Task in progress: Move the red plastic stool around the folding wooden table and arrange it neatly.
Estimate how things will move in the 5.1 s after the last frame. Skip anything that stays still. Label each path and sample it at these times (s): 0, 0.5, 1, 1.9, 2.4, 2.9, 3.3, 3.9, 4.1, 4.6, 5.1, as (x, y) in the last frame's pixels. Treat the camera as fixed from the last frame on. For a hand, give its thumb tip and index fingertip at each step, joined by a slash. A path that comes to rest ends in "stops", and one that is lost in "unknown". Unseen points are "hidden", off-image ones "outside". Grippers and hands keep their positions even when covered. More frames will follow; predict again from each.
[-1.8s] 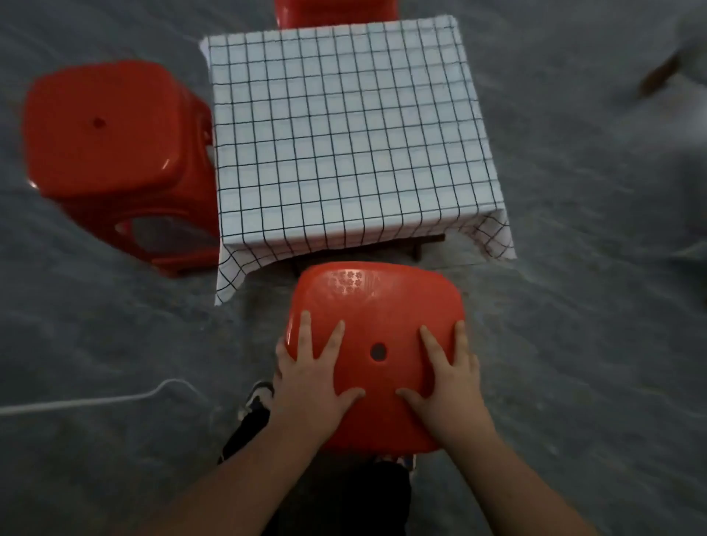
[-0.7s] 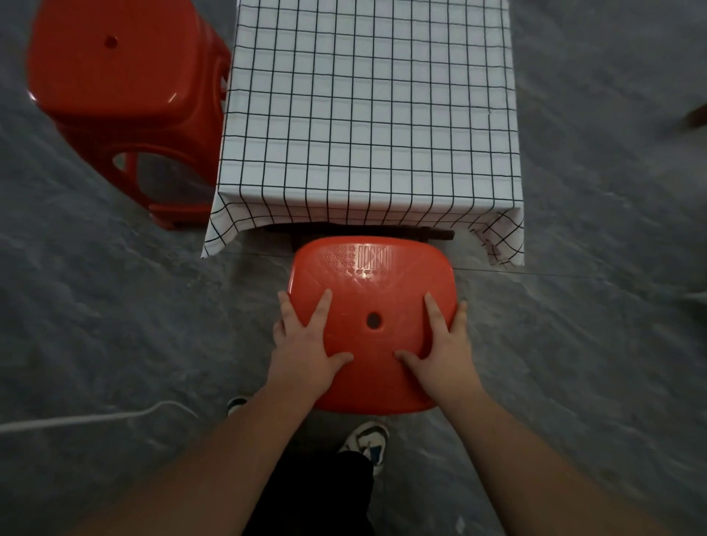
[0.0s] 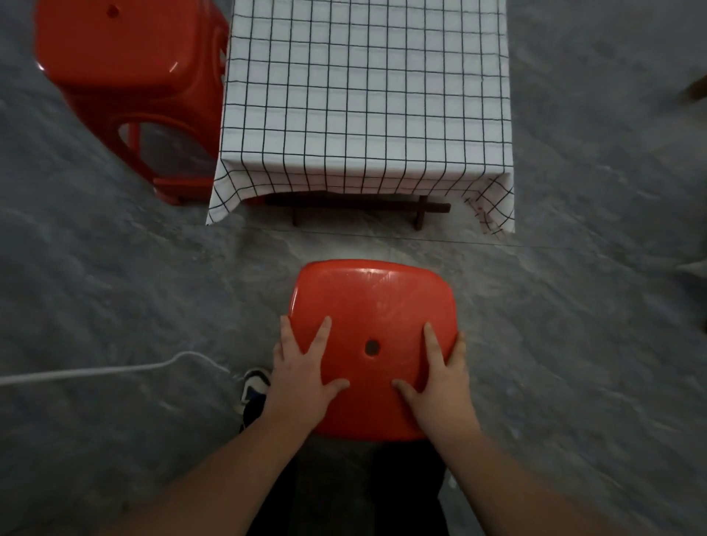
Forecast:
red plastic stool: (372, 348) (369, 363) (369, 364) (366, 373) (354, 364) stops
left hand: (349, 377)/(326, 311) (348, 397)/(325, 333) (348, 399)/(324, 335) (344, 413)/(320, 348) (313, 416)/(282, 342) unknown
right hand: (393, 379)/(432, 320) (393, 396)/(428, 339) (393, 397)/(427, 339) (393, 408)/(424, 351) (444, 434)/(453, 354) unknown

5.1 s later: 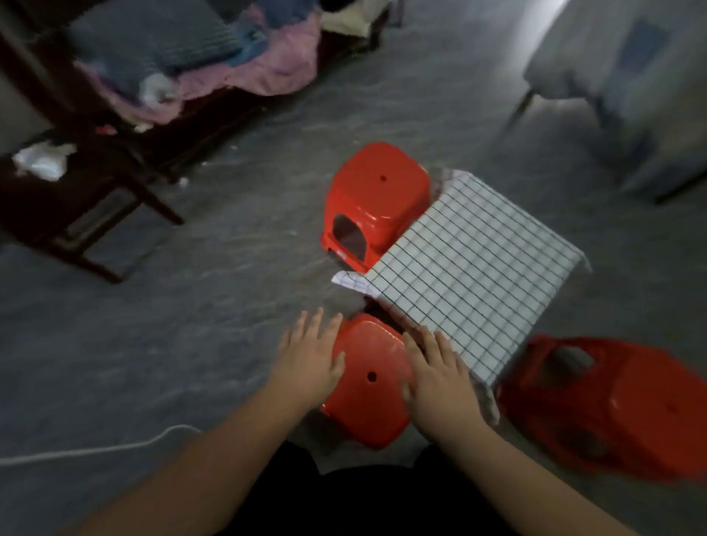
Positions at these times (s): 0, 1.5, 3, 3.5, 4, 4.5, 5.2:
red plastic stool: (370, 379) (365, 385) (324, 431) (328, 428) stops
left hand: (342, 348)/(337, 307) (346, 373)/(348, 334) (297, 427)/(302, 384) (301, 423)/(308, 381) (293, 417)/(300, 382) (183, 496)/(214, 434) (91, 371)/(126, 311)
right hand: (403, 374)/(408, 333) (377, 408)/(412, 399) (323, 473)/(359, 466) (326, 466)/(363, 462) (328, 475)/(361, 466) outside (175, 469)/(228, 425)

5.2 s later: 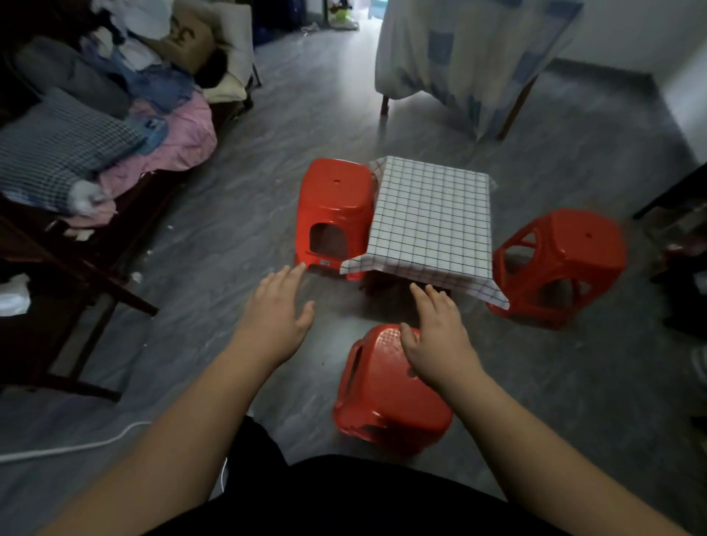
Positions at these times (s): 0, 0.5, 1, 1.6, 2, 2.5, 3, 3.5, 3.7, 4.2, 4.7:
red plastic stool: (335, 210) (335, 210) (335, 210) (335, 210) (335, 210) (335, 210) (339, 209) (323, 203) (310, 199) (296, 199) (297, 199)
left hand: (310, 304)/(299, 268) (165, 196)/(164, 171) (201, 133)/(206, 113) (296, 82)/(308, 70) (331, 71)/(348, 70) (334, 119)/(351, 123) (331, 173)/(351, 167) (315, 166)/(336, 162) (303, 162)/(323, 159) (288, 163)/(308, 159) (288, 162)/(308, 159)
right hand: (405, 322)/(418, 282) (236, 207)/(254, 178) (253, 150)/(273, 131) (318, 107)/(338, 102) (330, 98)/(352, 104) (322, 138)/(339, 146) (325, 184)/(340, 195) (308, 178)/(323, 187) (295, 173)/(309, 183) (280, 174)/(292, 184) (280, 174)/(292, 184)

